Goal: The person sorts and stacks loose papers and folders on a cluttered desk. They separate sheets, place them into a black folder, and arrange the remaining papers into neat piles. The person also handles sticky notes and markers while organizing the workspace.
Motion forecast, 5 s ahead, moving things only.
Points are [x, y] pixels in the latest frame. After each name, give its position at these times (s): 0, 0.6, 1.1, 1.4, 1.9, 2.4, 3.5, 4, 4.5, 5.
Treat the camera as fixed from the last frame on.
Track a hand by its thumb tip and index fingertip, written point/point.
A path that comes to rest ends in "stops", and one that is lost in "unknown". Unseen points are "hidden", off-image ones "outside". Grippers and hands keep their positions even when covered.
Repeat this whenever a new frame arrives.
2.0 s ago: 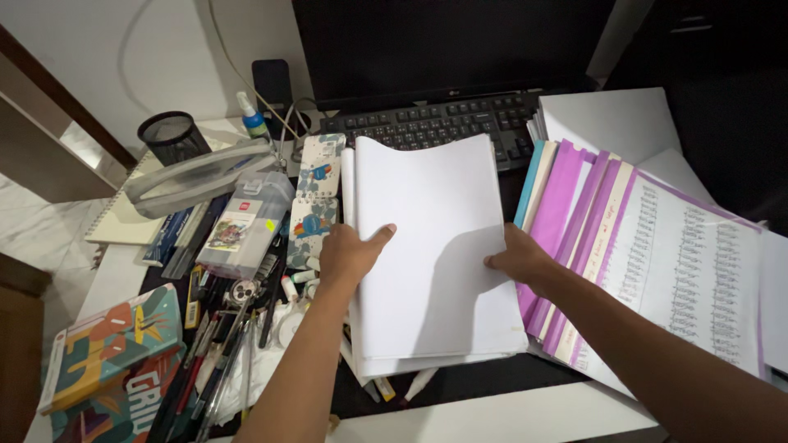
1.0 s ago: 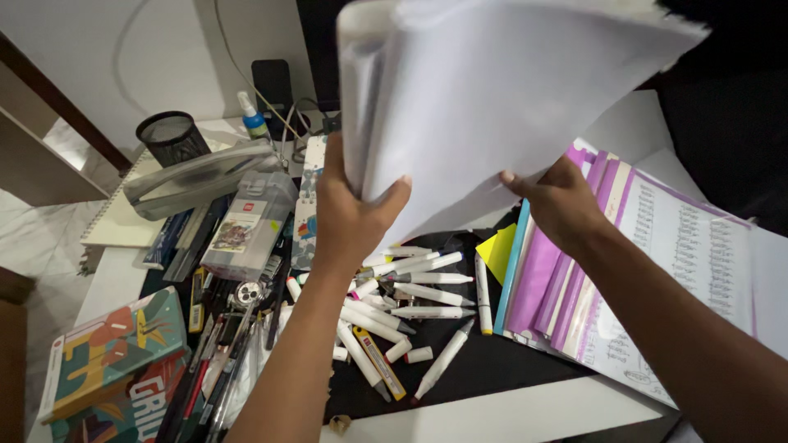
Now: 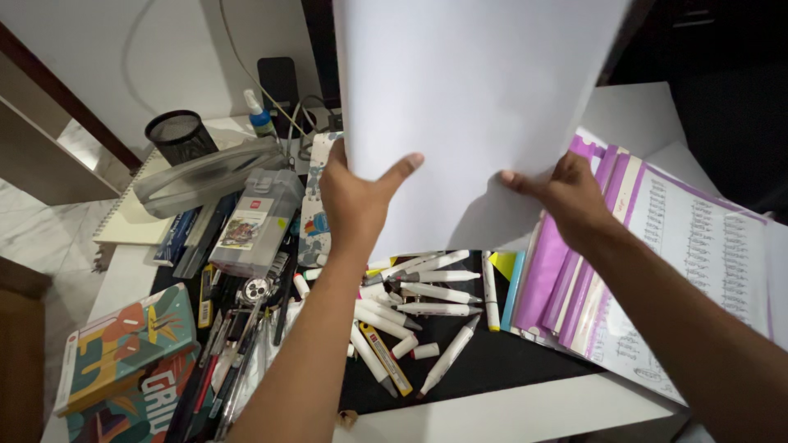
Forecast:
stack of large white papers: [468, 111] [469, 235] [505, 273] [515, 285] [511, 279] [514, 284] [517, 285] [511, 284] [512, 286] [516, 278]
small white folded paper booklet: [778, 283] [778, 283] [778, 283] [778, 283] outside outside [616, 195] [579, 255] [565, 273] [505, 269]
left hand: [422, 157]/[375, 147] [434, 243]/[407, 250] [471, 290]/[447, 288] [487, 294]/[467, 289] [474, 268]/[455, 279] [478, 270]/[459, 277] [477, 265]/[462, 274] [475, 264]/[462, 275] [452, 249]/[454, 287] [488, 269]/[470, 265]
right hand: [503, 180]/[505, 171] [521, 258]/[534, 220] [557, 299]/[587, 268] [589, 294]/[592, 299] [776, 338]/outside [787, 293]/outside [666, 245]/[666, 236] [604, 270]/[663, 254] [617, 290]/[626, 281] [546, 306]/[558, 305]

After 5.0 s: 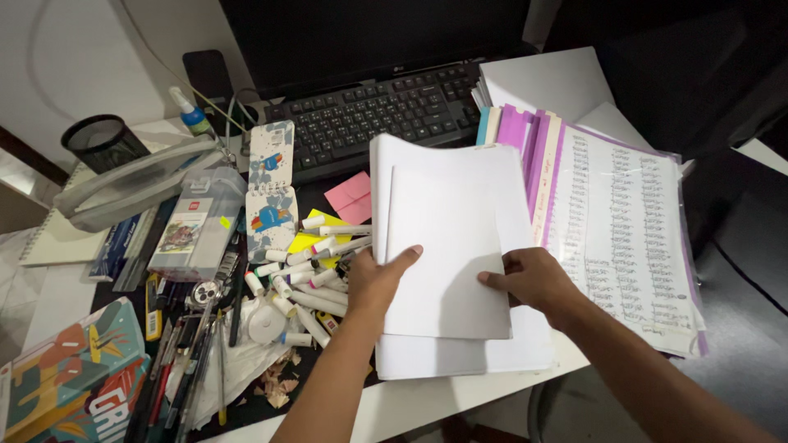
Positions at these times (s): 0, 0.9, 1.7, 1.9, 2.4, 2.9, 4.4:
stack of large white papers: [453, 256] [375, 251] [378, 249] [394, 254] stops
small white folded paper booklet: [446, 250] [359, 246] [371, 247] [391, 261] [427, 256] stops
stack of purple and blue folders: [600, 230] [600, 230] [600, 230] [600, 230] [600, 230] [616, 230] [601, 228]
left hand: [420, 250]/[407, 249] [336, 241]/[317, 247] [346, 237]/[279, 225] [357, 218]/[290, 200] [519, 234]/[509, 217] [548, 236]/[528, 230] [507, 228]/[486, 198]
right hand: [482, 279]/[495, 277] [471, 287]/[474, 281] [472, 279]/[470, 277] [507, 253]/[507, 243] [603, 238]/[627, 227] [654, 254]/[675, 263] [624, 244]/[648, 247]

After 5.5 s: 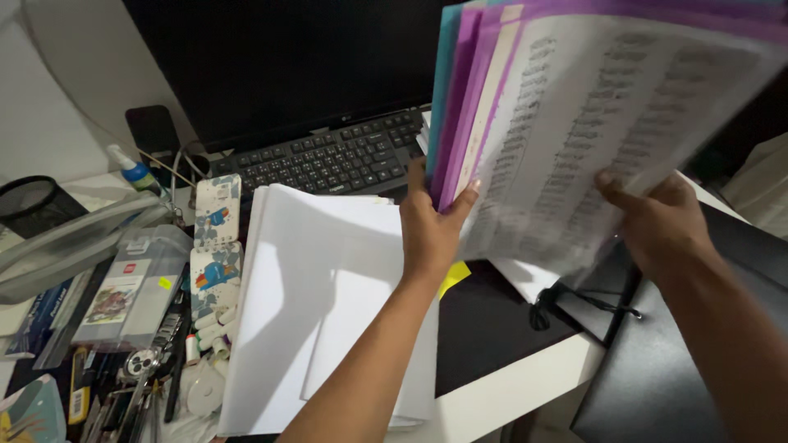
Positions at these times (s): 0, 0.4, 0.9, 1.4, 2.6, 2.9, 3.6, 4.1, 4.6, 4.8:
stack of purple and blue folders: [573, 135] [569, 172] [562, 176] [560, 163] [535, 269] [509, 276] [496, 281] stops
black folder with elastic cord: [702, 351] [702, 351] [702, 351] [702, 351] [702, 351] [702, 351] [702, 351] outside outside outside
left hand: [477, 187]/[444, 165] [483, 203]/[434, 182] [476, 219]/[437, 195] [467, 230]/[440, 211] [494, 308]/[456, 278] [471, 315]/[435, 280] [598, 346]/[591, 318] [695, 350]/[660, 319] [679, 341]/[662, 315] [684, 333]/[663, 297]
right hand: [601, 182]/[598, 170] [585, 202]/[583, 186] [559, 235]/[561, 221] [548, 235]/[548, 221] [580, 313]/[589, 316] [549, 336]/[570, 332] [677, 319]/[705, 320] outside outside outside

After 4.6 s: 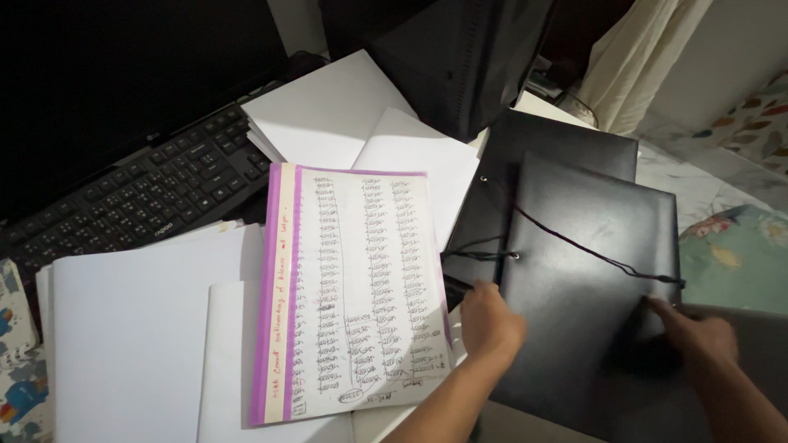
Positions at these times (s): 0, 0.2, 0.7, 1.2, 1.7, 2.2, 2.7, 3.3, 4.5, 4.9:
black folder with elastic cord: [589, 285] [587, 279] [568, 233] [564, 217] [580, 232] [613, 218] [671, 100] [656, 127] [572, 189] [563, 186]
left hand: [506, 313]/[490, 288] [504, 307]/[485, 272] [499, 245]/[468, 202] [486, 240]/[465, 197] [500, 237]/[473, 206] [530, 207]/[505, 183] [515, 192]/[506, 142] [510, 222]/[487, 163] [467, 196]/[460, 200] [468, 213]/[449, 203]
right hand: [652, 302]/[682, 337] [658, 283]/[677, 301] [638, 243]/[652, 258] [620, 237]/[644, 242] [632, 256]/[629, 283] [666, 241]/[663, 262] [702, 190]/[725, 173] [665, 222]/[676, 220] [602, 224]/[604, 243] [589, 219]/[594, 241]

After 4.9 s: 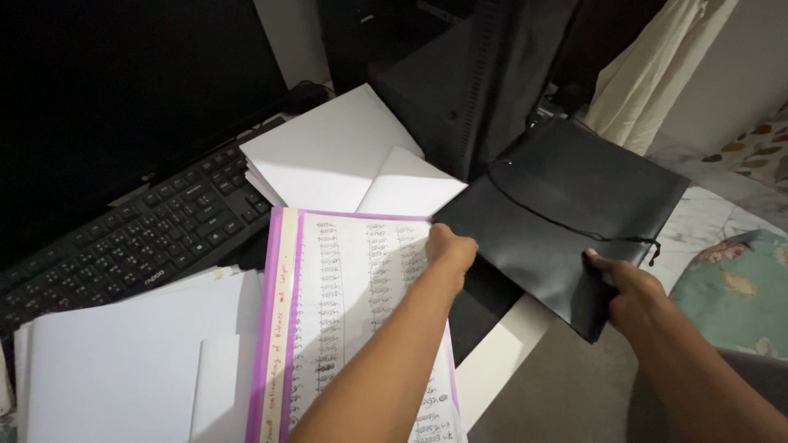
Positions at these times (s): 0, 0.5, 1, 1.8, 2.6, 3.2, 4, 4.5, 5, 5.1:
stack of purple and blue folders: [353, 337] [353, 337] [353, 337] [361, 331] [334, 308] [252, 256] [273, 204] [295, 283] [410, 297] [428, 295]
black folder with elastic cord: [563, 219] [564, 219] [535, 229] stops
left hand: [471, 248]/[452, 238] [494, 235]/[472, 233] [379, 230]/[372, 215] [283, 325]/[263, 326] [228, 393]/[195, 340] [49, 431]/outside [149, 369]/[114, 363] [144, 340]/[177, 335] [301, 375]/[302, 338] [321, 360]/[321, 325]
right hand: [591, 254]/[596, 276] [586, 254]/[599, 278] [572, 263]/[624, 268] [424, 334]/[434, 341] [385, 339]/[400, 329] [274, 338]/[286, 301] [286, 314]/[294, 299] [311, 336]/[332, 308] [425, 352]/[444, 333] [439, 349]/[455, 332]

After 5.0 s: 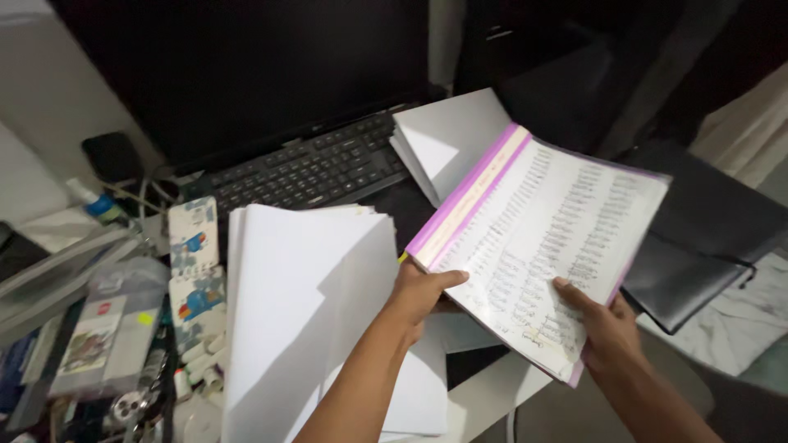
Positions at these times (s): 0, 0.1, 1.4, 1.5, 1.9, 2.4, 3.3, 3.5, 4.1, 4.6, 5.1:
stack of purple and blue folders: [542, 246] [559, 247] [688, 240] [698, 237] [698, 215] [687, 211] [683, 217] [684, 221] [669, 232] stops
left hand: [465, 275]/[457, 253] [480, 268]/[472, 247] [592, 238]/[583, 227] [600, 223]/[594, 214] [603, 196]/[605, 190] [600, 198]/[592, 190] [579, 180]/[574, 182] [577, 182]/[575, 184] [540, 196]/[546, 195] [436, 224]/[433, 214] [458, 236]/[441, 230]
right hand: [561, 287]/[572, 280] [574, 287]/[583, 281] [696, 284]/[709, 285] [706, 272]/[718, 272] [721, 231]/[730, 234] [704, 234]/[715, 241] [730, 258]/[740, 266] [725, 263]/[738, 269] [708, 248]/[784, 243] [553, 246]/[563, 233] [553, 286]/[552, 278]

